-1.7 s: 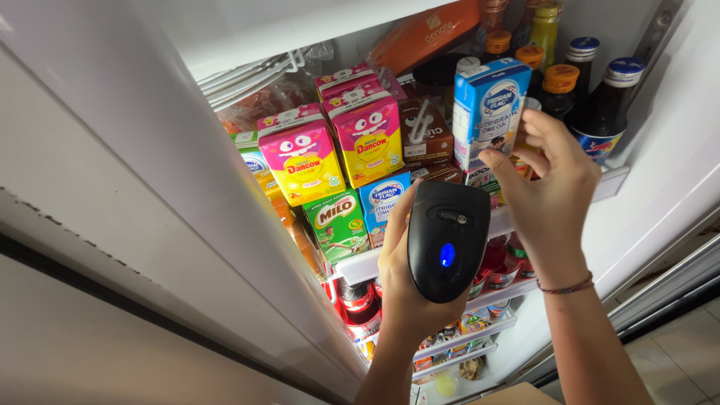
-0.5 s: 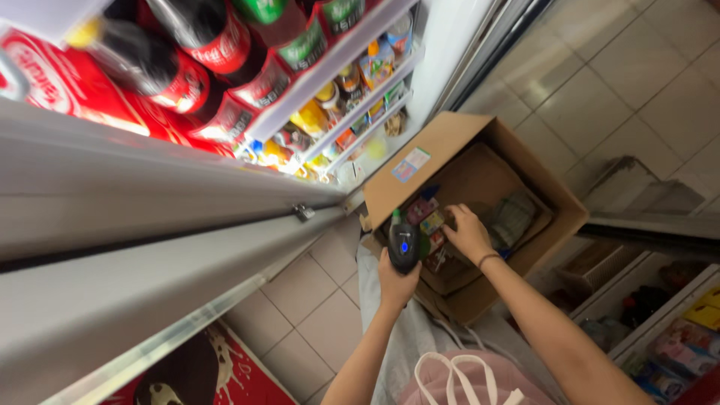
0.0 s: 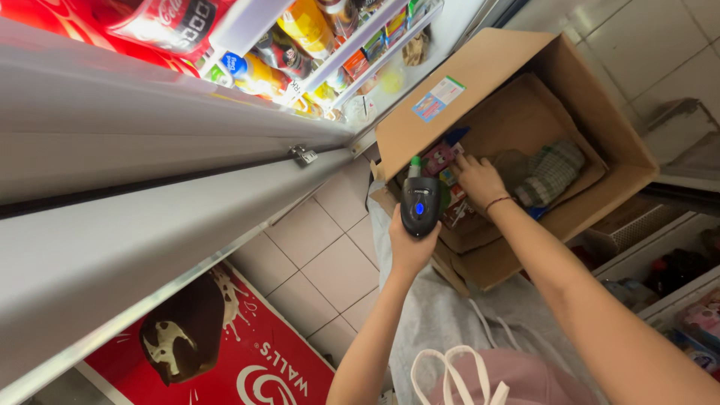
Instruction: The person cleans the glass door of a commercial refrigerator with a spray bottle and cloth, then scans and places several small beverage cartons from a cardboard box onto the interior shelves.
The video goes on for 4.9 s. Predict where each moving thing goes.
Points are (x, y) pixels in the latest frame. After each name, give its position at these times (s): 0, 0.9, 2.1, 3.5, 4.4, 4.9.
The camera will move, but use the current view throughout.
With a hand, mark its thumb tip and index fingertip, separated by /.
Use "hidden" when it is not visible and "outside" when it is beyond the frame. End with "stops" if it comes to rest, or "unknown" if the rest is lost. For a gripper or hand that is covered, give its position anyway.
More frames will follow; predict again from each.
black handheld barcode scanner: (420, 205) (503, 248) (439, 303) hidden hidden hidden
brown and yellow Dancow milk carton: (449, 177) (571, 158) (527, 304) hidden hidden hidden
left hand: (439, 222)/(422, 210) (504, 290)/(497, 249) (514, 363)/(487, 257) unknown
right hand: (467, 180)/(454, 165) (562, 189)/(601, 161) (473, 292)/(530, 305) unknown

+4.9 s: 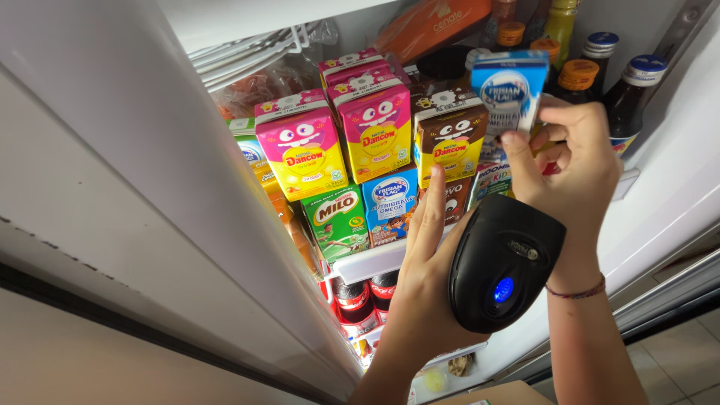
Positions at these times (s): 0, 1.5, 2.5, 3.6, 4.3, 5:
black handheld barcode scanner: (505, 264) (502, 270) outside outside outside outside
tall blue Frisian Flag milk carton: (507, 101) (488, 114) hidden hidden hidden hidden
left hand: (507, 305)/(482, 200) (501, 316)/(477, 217) outside outside outside outside
right hand: (504, 132)/(535, 122) (501, 129)/(517, 89) (519, 379)/(526, 374) outside outside outside

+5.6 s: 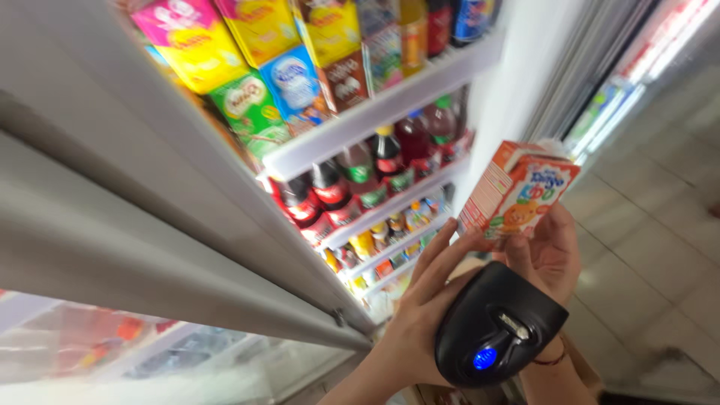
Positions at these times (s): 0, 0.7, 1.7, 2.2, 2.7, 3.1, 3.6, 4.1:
black handheld barcode scanner: (497, 327) (382, 129) (334, 100) (314, 119) (365, 226) (390, 327) (384, 356) (385, 358)
orange Tango Kido milk carton: (518, 194) outside outside outside hidden hidden hidden hidden
pink Clevo milk carton: (437, 332) (437, 332) (437, 332) (437, 332) (437, 332) (437, 332) (437, 332) (409, 304)
left hand: (495, 355)/(485, 276) (423, 142)/(397, 93) (385, 133)/(335, 53) (366, 147)/(312, 71) (404, 246)/(390, 222) (409, 338)/(398, 327) (400, 364)/(388, 359) (400, 364)/(386, 353)
right hand: (517, 228)/(539, 184) (383, 20)/outside outside outside (415, 131)/(426, 117) (449, 263)/(452, 255) (426, 341)/(423, 320) (432, 321)/(422, 310)

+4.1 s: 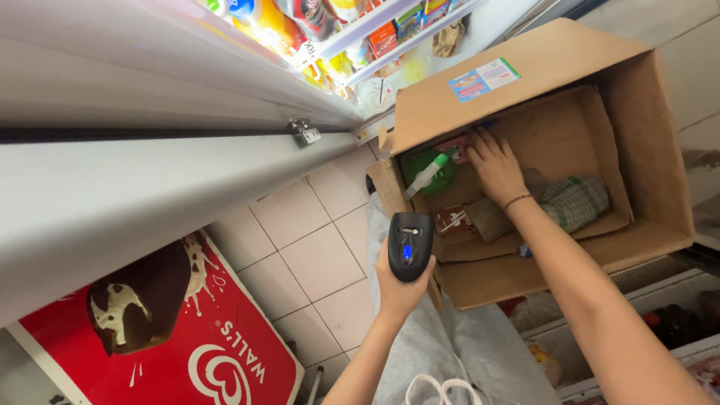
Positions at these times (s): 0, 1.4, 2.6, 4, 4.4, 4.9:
black handheld barcode scanner: (409, 245) (489, 321) outside hidden hidden hidden
pink Clevo milk carton: (457, 149) outside hidden hidden hidden hidden
left hand: (432, 257)/(412, 238) (505, 357)/(492, 319) outside unknown
right hand: (481, 165)/(469, 147) (677, 268)/(643, 213) outside unknown

